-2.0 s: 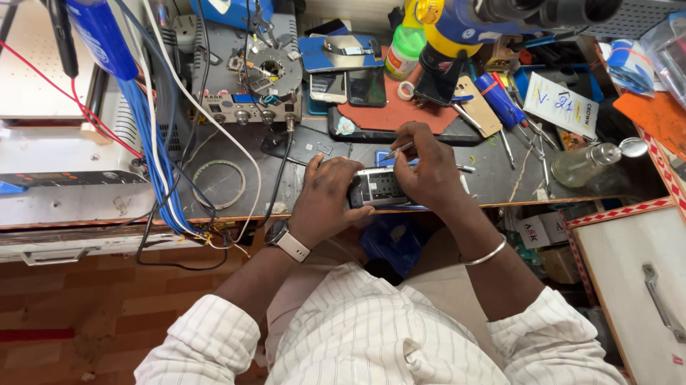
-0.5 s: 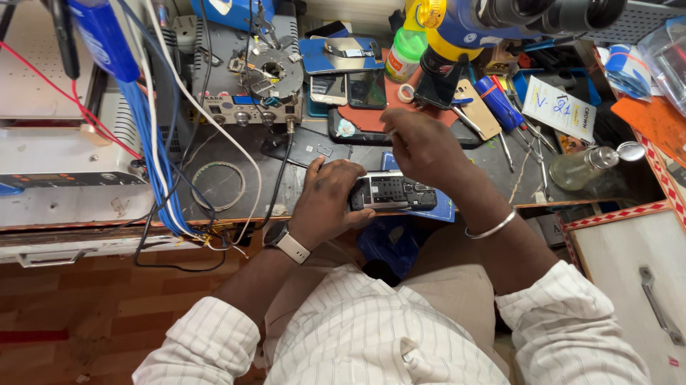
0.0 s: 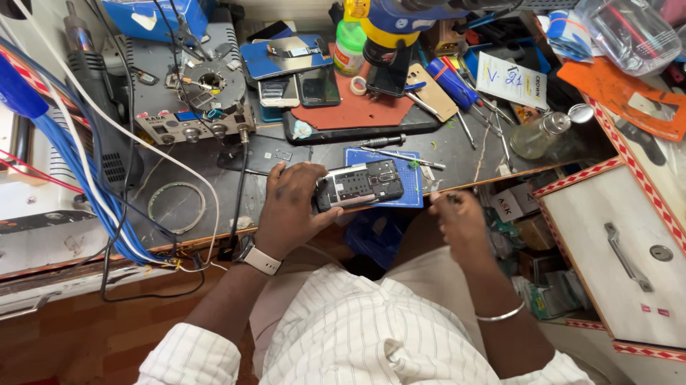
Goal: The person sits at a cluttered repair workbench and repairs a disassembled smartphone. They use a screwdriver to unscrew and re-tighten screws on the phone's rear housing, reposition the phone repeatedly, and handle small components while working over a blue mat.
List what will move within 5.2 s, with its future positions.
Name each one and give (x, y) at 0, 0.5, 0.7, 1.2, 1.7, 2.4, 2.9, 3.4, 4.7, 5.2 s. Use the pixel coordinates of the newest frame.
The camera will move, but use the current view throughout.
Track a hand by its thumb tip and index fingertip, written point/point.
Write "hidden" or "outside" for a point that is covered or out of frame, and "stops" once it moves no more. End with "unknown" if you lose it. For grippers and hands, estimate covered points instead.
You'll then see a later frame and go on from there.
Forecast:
disassembled black smartphone: (359, 185) (355, 185) (357, 186) (354, 185) (354, 185) (354, 185) (354, 185) (354, 185) (351, 183) (345, 184)
silver precision screwdriver: (451, 200) (430, 192) (426, 193) (422, 192) (419, 175) (448, 156) (316, 163) (354, 162) (372, 161) (348, 174)
left hand: (340, 214)/(323, 173) (332, 210)/(319, 174) (336, 212)/(320, 171) (326, 162)/(332, 158) (337, 141)/(336, 144) (291, 187)/(268, 170) (298, 195)/(274, 174) (309, 187)/(299, 165) (331, 216)/(313, 161) (331, 215)/(315, 164)
right hand: (433, 192)/(438, 189) (406, 191)/(407, 185) (411, 194)/(414, 190) (396, 213)/(411, 181) (390, 197)/(407, 162) (441, 153)/(436, 159) (311, 167)/(315, 154) (354, 164)/(360, 151) (368, 167)/(378, 137) (346, 178)/(342, 151)

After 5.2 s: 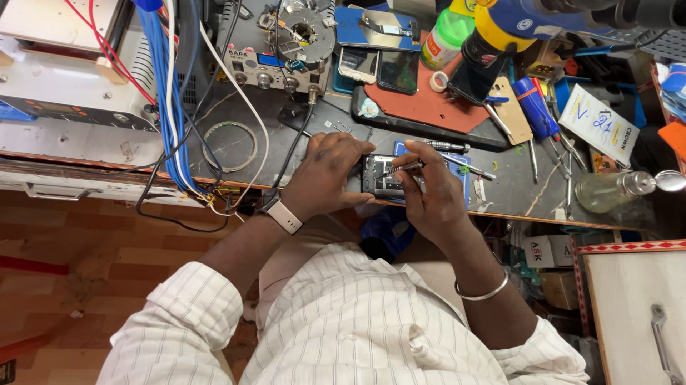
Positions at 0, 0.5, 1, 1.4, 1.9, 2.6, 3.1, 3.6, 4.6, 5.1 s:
disassembled black smartphone: (394, 178) (389, 184) (389, 182) (390, 180) (391, 179) (402, 179) (408, 179) stops
silver precision screwdriver: (404, 168) (383, 170) (384, 166) (390, 166) (390, 166) (401, 166) (398, 147) (407, 151) stops
left hand: (370, 203)/(372, 148) (368, 203)/(369, 163) (368, 201)/(370, 166) (369, 201)/(369, 159) (369, 201)/(370, 157) (383, 203)/(382, 153) (342, 144)/(326, 107) (370, 172)/(369, 152) (367, 167)/(364, 160) (367, 165)/(364, 159)
right hand: (400, 171)/(407, 143) (383, 175)/(381, 154) (388, 176)/(380, 149) (375, 176)/(386, 147) (371, 179)/(387, 149) (393, 174)/(402, 146) (395, 152)/(405, 129) (404, 154)/(418, 133) (405, 162)/(420, 140) (402, 161)/(416, 139)

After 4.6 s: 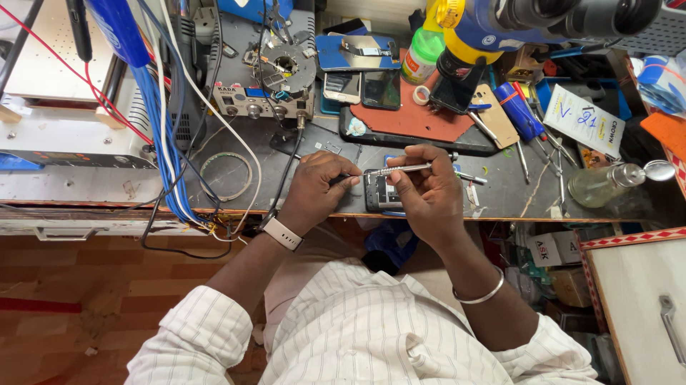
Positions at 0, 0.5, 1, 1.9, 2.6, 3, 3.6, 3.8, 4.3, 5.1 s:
disassembled black smartphone: (400, 191) (400, 191) (400, 191) (387, 192) (385, 192) (397, 190) (395, 190) (402, 187) stops
silver precision screwdriver: (399, 169) (397, 169) (397, 168) (386, 174) (383, 173) (380, 174) (382, 175) (391, 154) (357, 158) (390, 162)
left hand: (359, 183)/(356, 176) (359, 181)/(355, 175) (363, 185)/(356, 168) (371, 215)/(366, 149) (371, 215)/(364, 154) (369, 213)/(364, 151) (371, 213)/(365, 150) (354, 186)/(322, 121) (319, 168)/(306, 119) (350, 170)/(350, 164)
right hand: (394, 175)/(407, 153) (392, 175)/(403, 152) (394, 174)/(407, 151) (372, 180)/(386, 155) (373, 182)/(378, 159) (373, 181)/(375, 153) (378, 182)/(375, 155) (387, 157)/(397, 133) (353, 160)/(356, 139) (387, 169)/(397, 149)

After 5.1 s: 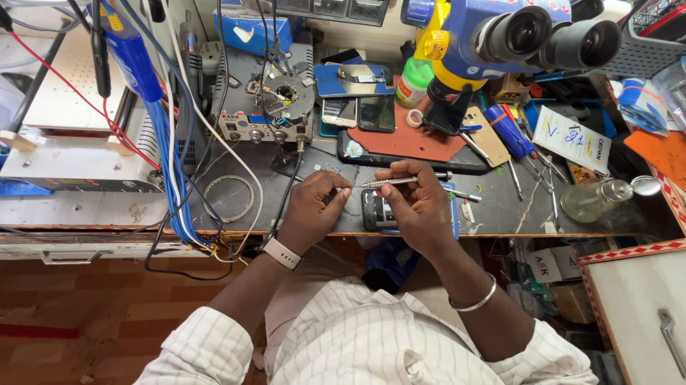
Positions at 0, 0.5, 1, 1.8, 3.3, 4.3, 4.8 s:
silver precision screwdriver: (387, 183) (387, 184) (387, 185) (413, 210) (374, 202) (376, 197) (381, 196)
left hand: (348, 191)/(348, 185) (349, 193)/(347, 187) (349, 195)/(348, 187) (374, 238)/(372, 178) (373, 235)/(368, 182) stops
right hand: (384, 189)/(393, 170) (384, 189)/(393, 171) (384, 191)/(393, 171) (411, 214)/(416, 190) (372, 213)/(375, 195) (366, 209)/(378, 187) (373, 213)/(380, 185)

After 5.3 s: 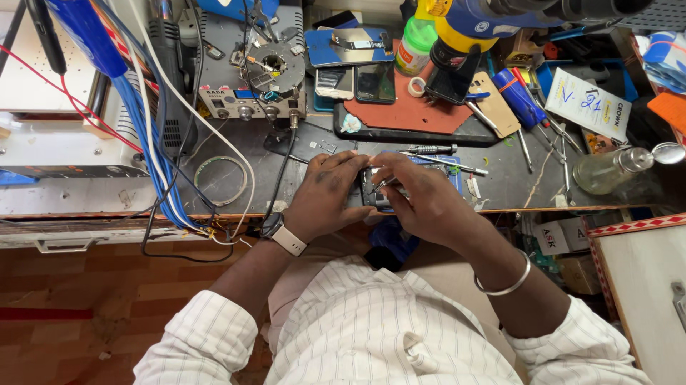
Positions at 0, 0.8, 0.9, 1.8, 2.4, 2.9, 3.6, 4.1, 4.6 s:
disassembled black smartphone: (390, 188) (392, 188) (389, 188) (403, 187) (403, 187) (403, 187) (412, 186) stops
silver precision screwdriver: (383, 183) (377, 187) (378, 186) (354, 138) (381, 141) (391, 163) (477, 161) (469, 161) (457, 157)
left hand: (373, 215)/(365, 158) (373, 212)/(366, 157) (370, 212)/(367, 157) (299, 175)/(277, 109) (337, 163)/(327, 142) (352, 175)/(351, 171) (375, 225)/(367, 155) (371, 221)/(367, 165) (372, 221)/(366, 173)
right hand: (386, 189)/(375, 158) (371, 200)/(371, 168) (372, 194)/(369, 172) (349, 134)/(351, 119) (372, 142)/(381, 125) (388, 169)/(394, 154) (466, 166)/(486, 134) (464, 164)/(479, 138) (441, 159)/(461, 140)

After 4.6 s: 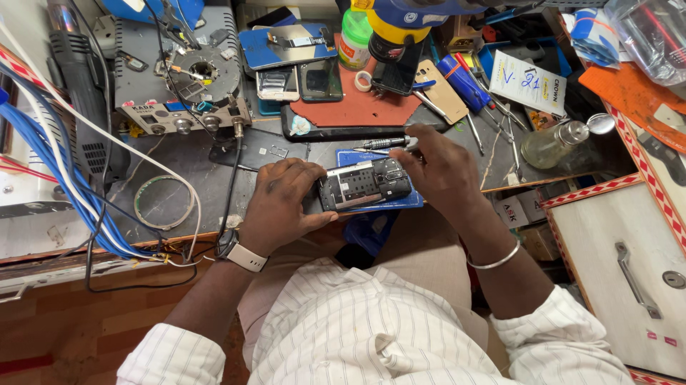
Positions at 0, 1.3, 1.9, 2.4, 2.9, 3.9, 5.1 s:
silver precision screwdriver: (408, 148) (399, 144) (510, 128) (434, 170) (324, 174) (467, 173) (439, 191)
left hand: (333, 222)/(321, 174) (333, 221)/(320, 174) (337, 225)/(308, 148) (253, 212)/(223, 123) (261, 205)/(232, 128) (360, 219)/(346, 162) (342, 218)/(321, 139)
right hand: (393, 151)/(410, 130) (392, 153)/(390, 119) (499, 127)/(524, 108) (426, 174)/(436, 163) (328, 175)/(327, 168) (466, 174)/(475, 165) (441, 194)/(446, 184)

